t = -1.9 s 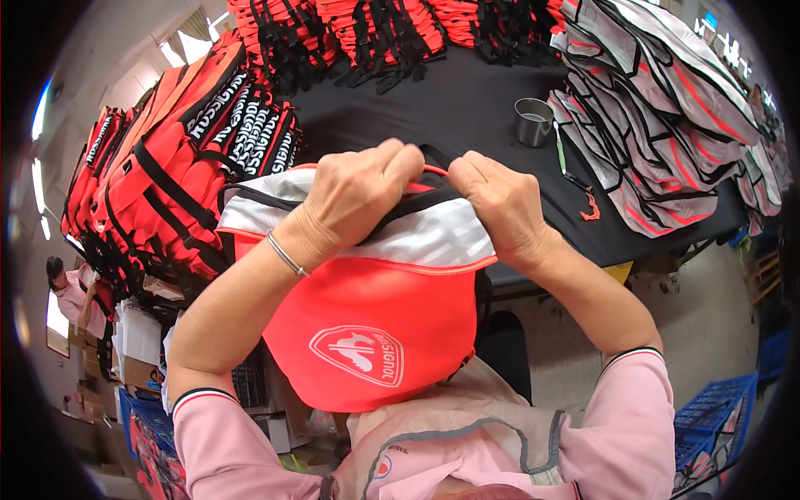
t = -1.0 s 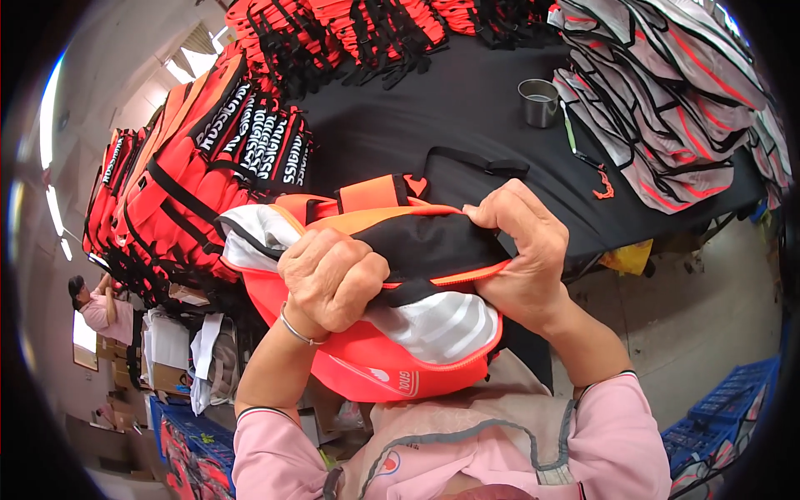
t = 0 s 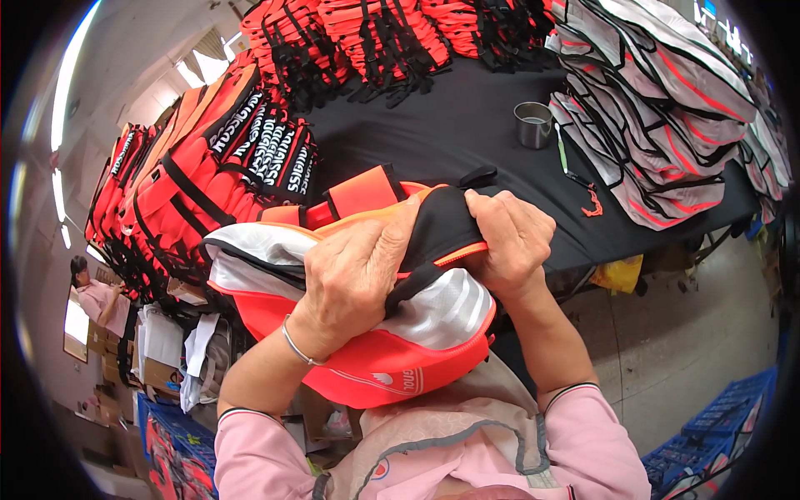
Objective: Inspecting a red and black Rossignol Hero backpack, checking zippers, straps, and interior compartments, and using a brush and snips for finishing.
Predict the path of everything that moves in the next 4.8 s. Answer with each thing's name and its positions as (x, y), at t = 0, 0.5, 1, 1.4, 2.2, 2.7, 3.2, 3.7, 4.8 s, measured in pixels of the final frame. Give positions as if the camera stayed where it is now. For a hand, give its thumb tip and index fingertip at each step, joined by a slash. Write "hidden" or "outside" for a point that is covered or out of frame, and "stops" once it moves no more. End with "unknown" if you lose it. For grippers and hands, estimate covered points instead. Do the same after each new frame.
red and black Rossignol Hero backpack: (372, 294) (370, 286) (334, 299) (347, 283) (341, 280) (335, 293) (332, 300) (343, 277) (364, 307)
left hand: (409, 247)/(410, 198) (234, 232)/(264, 245) (299, 229)/(300, 247) (305, 201)/(293, 200) (274, 217)/(264, 209) (276, 241)/(266, 225) (287, 240)/(262, 218) (282, 214)/(272, 201) (301, 203)/(292, 191)
right hand: (469, 216)/(472, 194) (545, 175)/(549, 171) (340, 158)/(352, 162) (294, 191)/(333, 193) (318, 178)/(317, 179) (330, 202)/(325, 215) (330, 225)/(334, 241) (294, 173)/(294, 172) (329, 160)/(313, 157)

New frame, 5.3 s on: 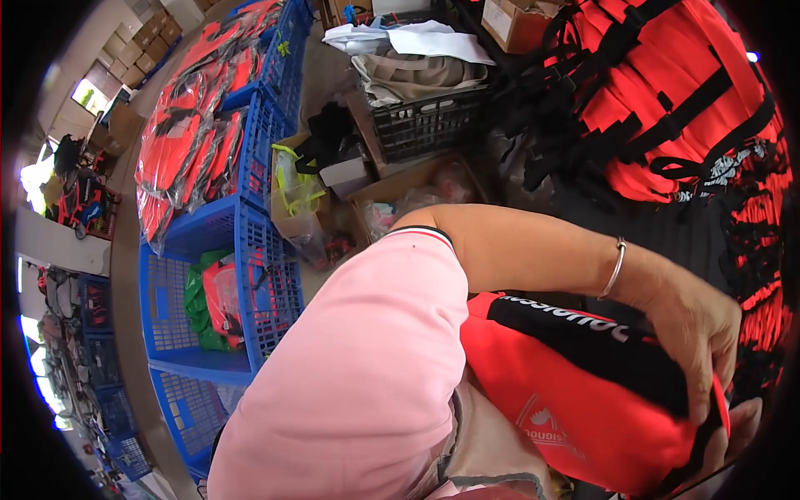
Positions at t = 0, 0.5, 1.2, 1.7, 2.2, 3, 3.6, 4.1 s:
red and black Rossignol Hero backpack: (594, 390) (601, 395) (660, 396) (664, 354) (663, 352) (638, 472) (669, 415) (680, 423)
left hand: (695, 423)/(702, 414) (685, 432)/(699, 399) (736, 343)/(721, 364) (710, 145)/(717, 177) (720, 143)/(728, 130) (704, 423)/(705, 423) (695, 451)/(699, 425) (689, 447)/(699, 430)
right hand: (742, 391)/(736, 396) (757, 386)/(744, 407) (740, 318)/(733, 337) (707, 408)/(714, 395) (702, 390)/(714, 379) (689, 464)/(662, 467) (730, 406)/(716, 408) (734, 409)/(721, 413)

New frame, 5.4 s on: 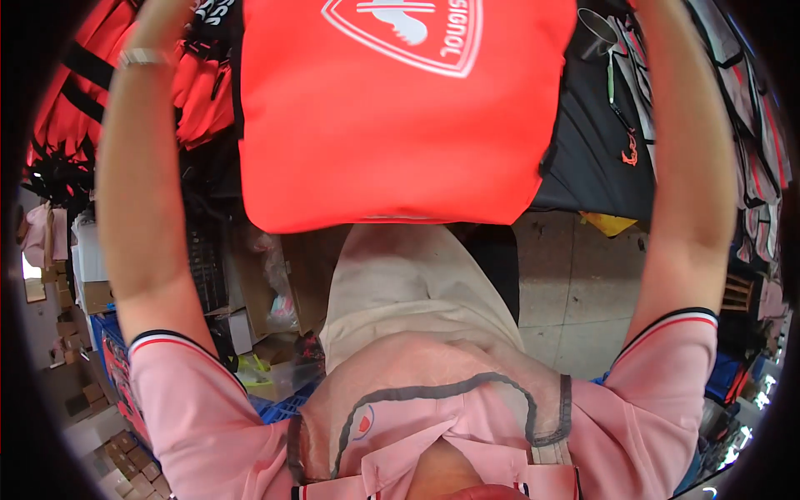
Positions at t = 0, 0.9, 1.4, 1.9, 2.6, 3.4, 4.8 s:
red and black Rossignol Hero backpack: (400, 94) (425, 54) (312, 56) (421, 168) (407, 173) (382, 167) (408, 163)
black thread snips with red cord: (621, 119) (621, 119) (621, 119) (621, 119) (621, 119) (621, 119) (581, 84)
left hand: outside (410, 174)/(431, 119) (112, 129)/(138, 113) (356, 300)/(360, 281) (368, 314)/(366, 285) (345, 251)/(303, 213) (329, 107)/(316, 96)
right hand: outside (539, 73)/(520, 69) (605, 106)/(590, 93) (481, 190)/(467, 156) (490, 171)/(510, 110) outside (584, 100)/(580, 93)

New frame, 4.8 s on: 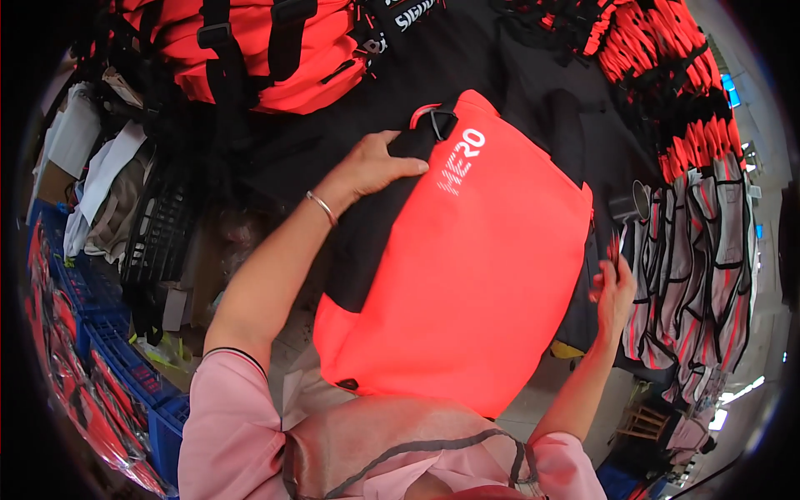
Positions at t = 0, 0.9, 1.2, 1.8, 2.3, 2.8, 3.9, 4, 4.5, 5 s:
red and black Rossignol Hero backpack: (456, 256) (445, 265) (446, 265) (445, 264) (449, 267) (450, 268) (451, 266) (452, 266) (448, 270) (439, 287)
black thread snips with red cord: (614, 254) (459, 152) (503, 156) (539, 160) (475, 149) (494, 156) (488, 155) (497, 150) (496, 160) (428, 199)
left hand: (419, 166)/(400, 140) (433, 190)/(403, 145) (433, 191)/(404, 147) (433, 194)/(410, 148) (440, 201)/(422, 154) (437, 206)/(425, 157) (440, 210)/(427, 158) (440, 210)/(427, 158) (405, 204)/(389, 167) (389, 326)/(383, 296)
right hand: (606, 263)/(604, 254) (472, 159)/(483, 147) (477, 153)/(485, 145) (513, 151)/(528, 139) (482, 164)/(502, 145) (496, 171)/(510, 152) (499, 171)/(508, 148) (503, 166)/(517, 144) (496, 166)/(510, 154) (417, 217)/(429, 163)

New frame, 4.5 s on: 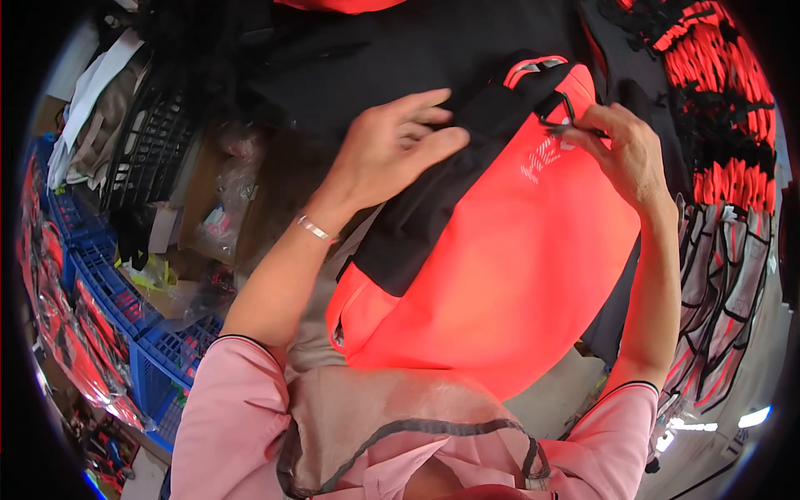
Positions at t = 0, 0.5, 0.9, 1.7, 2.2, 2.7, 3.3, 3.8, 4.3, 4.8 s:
red and black Rossignol Hero backpack: (490, 237) (475, 255) (485, 259) (493, 240) (484, 243) (480, 239) (488, 241) (490, 244) (490, 252) (485, 256)
black thread snips with red cord: (575, 129) (487, 146) (460, 213) (517, 161) (471, 151) (502, 172) (423, 147) (422, 147) (439, 141) (512, 166)
left hand: (456, 149)/(438, 100) (406, 287)/(400, 248) (409, 281)/(400, 237) (435, 166)/(424, 139) (425, 146)/(435, 149) (401, 187)/(386, 159) (404, 233)/(406, 217) (398, 229)/(410, 218) (406, 272)/(393, 209) (413, 266)/(402, 222)
right hand: (567, 133)/(582, 124) (459, 164)/(485, 105) (458, 222)/(475, 200) (495, 150)/(512, 139) (463, 155)/(490, 154) (455, 159)/(480, 127) (412, 165)/(437, 135) (411, 165)/(435, 135) (410, 165)/(446, 147) (458, 162)/(473, 136)

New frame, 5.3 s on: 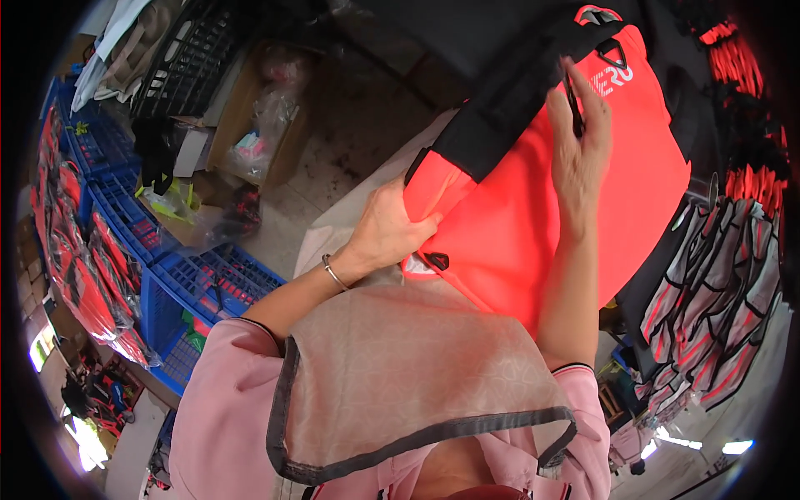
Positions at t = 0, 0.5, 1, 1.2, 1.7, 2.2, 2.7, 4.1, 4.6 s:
red and black Rossignol Hero backpack: (550, 181) (568, 174) (557, 173) (577, 175) (574, 170) (550, 164) (546, 165) stops
black thread snips with red cord: (574, 105) (465, 201) (647, 247) (639, 250) (690, 206) (672, 145) (666, 176) (644, 151) (641, 153)
left hand: (437, 219)/(430, 188) (440, 205)/(437, 171) (453, 145)/(437, 75) (538, 132)/(570, 80) (601, 82)/(606, 52) (608, 173)/(629, 149) (635, 150)/(636, 141) (629, 135)/(623, 132) (629, 136)/(624, 132)
right hand: (546, 96)/(571, 71) (463, 208)/(480, 196) (627, 231)/(652, 231) (631, 235)/(653, 239) (689, 187)/(675, 183) (667, 127)/(660, 128) (649, 169)/(665, 152) (648, 155)/(658, 155) (644, 159)/(654, 159)

